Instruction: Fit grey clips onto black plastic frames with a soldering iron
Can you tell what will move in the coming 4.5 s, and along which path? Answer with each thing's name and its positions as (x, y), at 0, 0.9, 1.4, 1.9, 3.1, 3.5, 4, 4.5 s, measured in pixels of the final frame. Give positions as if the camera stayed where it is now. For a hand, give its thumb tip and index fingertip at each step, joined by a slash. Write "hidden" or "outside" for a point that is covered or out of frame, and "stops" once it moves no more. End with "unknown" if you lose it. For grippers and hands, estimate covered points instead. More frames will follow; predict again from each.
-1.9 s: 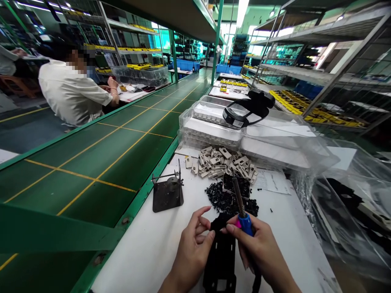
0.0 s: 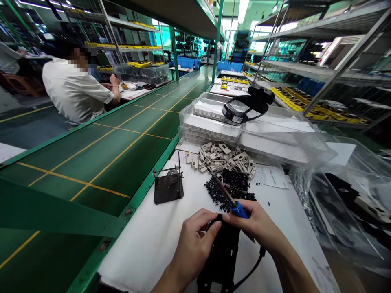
blue-handled soldering iron: (235, 206) (228, 210) (282, 208) (265, 215) (258, 214) stops
black plastic frame: (220, 256) (227, 241) hidden hidden (205, 244) stops
right hand: (223, 215)/(238, 222) (234, 221)/(238, 223) (272, 209)/(277, 222) (264, 221)/(276, 225) (256, 218)/(268, 223) (258, 221)/(271, 224) stops

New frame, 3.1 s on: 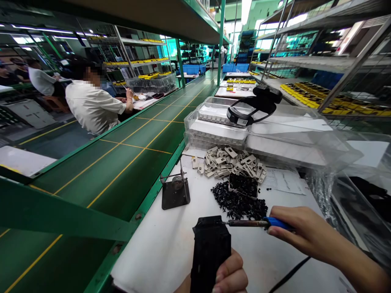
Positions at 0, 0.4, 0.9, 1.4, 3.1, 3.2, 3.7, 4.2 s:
blue-handled soldering iron: (268, 223) (268, 225) (268, 224) (268, 225) hidden (306, 207) (223, 170) (245, 208)
black plastic frame: (210, 253) (210, 255) (210, 255) (210, 256) (199, 251) (197, 250) (186, 245) (197, 232)
left hand: (222, 251)/(215, 277) (225, 250)/(217, 281) (222, 255)/(215, 282) (230, 255)/(215, 286) (220, 246)/(206, 272) (208, 234)/(204, 264) (178, 229)/(187, 231) (195, 225)/(199, 215)

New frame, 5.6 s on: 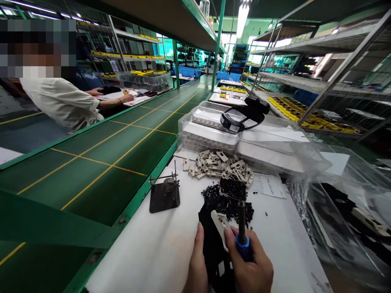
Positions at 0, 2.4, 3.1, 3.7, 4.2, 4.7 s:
blue-handled soldering iron: (242, 238) (242, 244) (251, 251) (251, 254) (259, 245) (268, 239)
black plastic frame: (215, 248) (218, 260) (223, 260) (219, 262) (189, 257) (175, 262)
left hand: (204, 222)/(221, 217) (213, 229)/(216, 216) (226, 231)/(229, 227) (221, 230)/(223, 232) (205, 224)/(204, 230) (194, 240)/(186, 244)
right hand: (228, 230)/(229, 235) (227, 237)/(227, 242) (231, 249)/(231, 245) (227, 251)/(229, 249) (243, 246)/(245, 257) (267, 251)/(276, 253)

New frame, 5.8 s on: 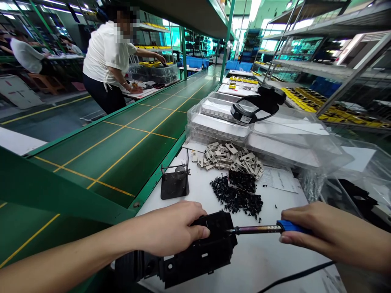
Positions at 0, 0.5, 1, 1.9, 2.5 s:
blue-handled soldering iron: (279, 228) (279, 229) (286, 243) stops
black plastic frame: (194, 248) (191, 246) (186, 239) (191, 247) (193, 244)
left hand: (215, 232)/(204, 239) (210, 231)/(201, 233) (205, 226)/(191, 224) (209, 234)/(196, 235) (210, 231)/(198, 233)
right hand: (278, 237)/(296, 244) (284, 242)/(294, 244) (293, 248)/(302, 257) (290, 246)/(307, 260) (296, 245)/(310, 258)

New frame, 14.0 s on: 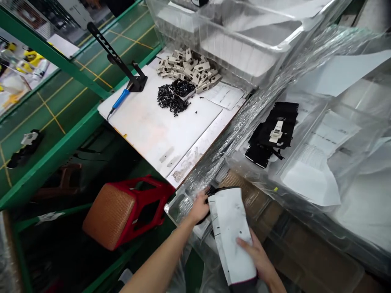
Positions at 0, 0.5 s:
black plastic frame: (208, 200) (187, 202)
bundle of white paper sheets: (232, 236) (234, 248)
left hand: (214, 196)/(215, 192) (189, 194)/(189, 193)
right hand: (239, 239)/(240, 226) (243, 249)/(241, 237)

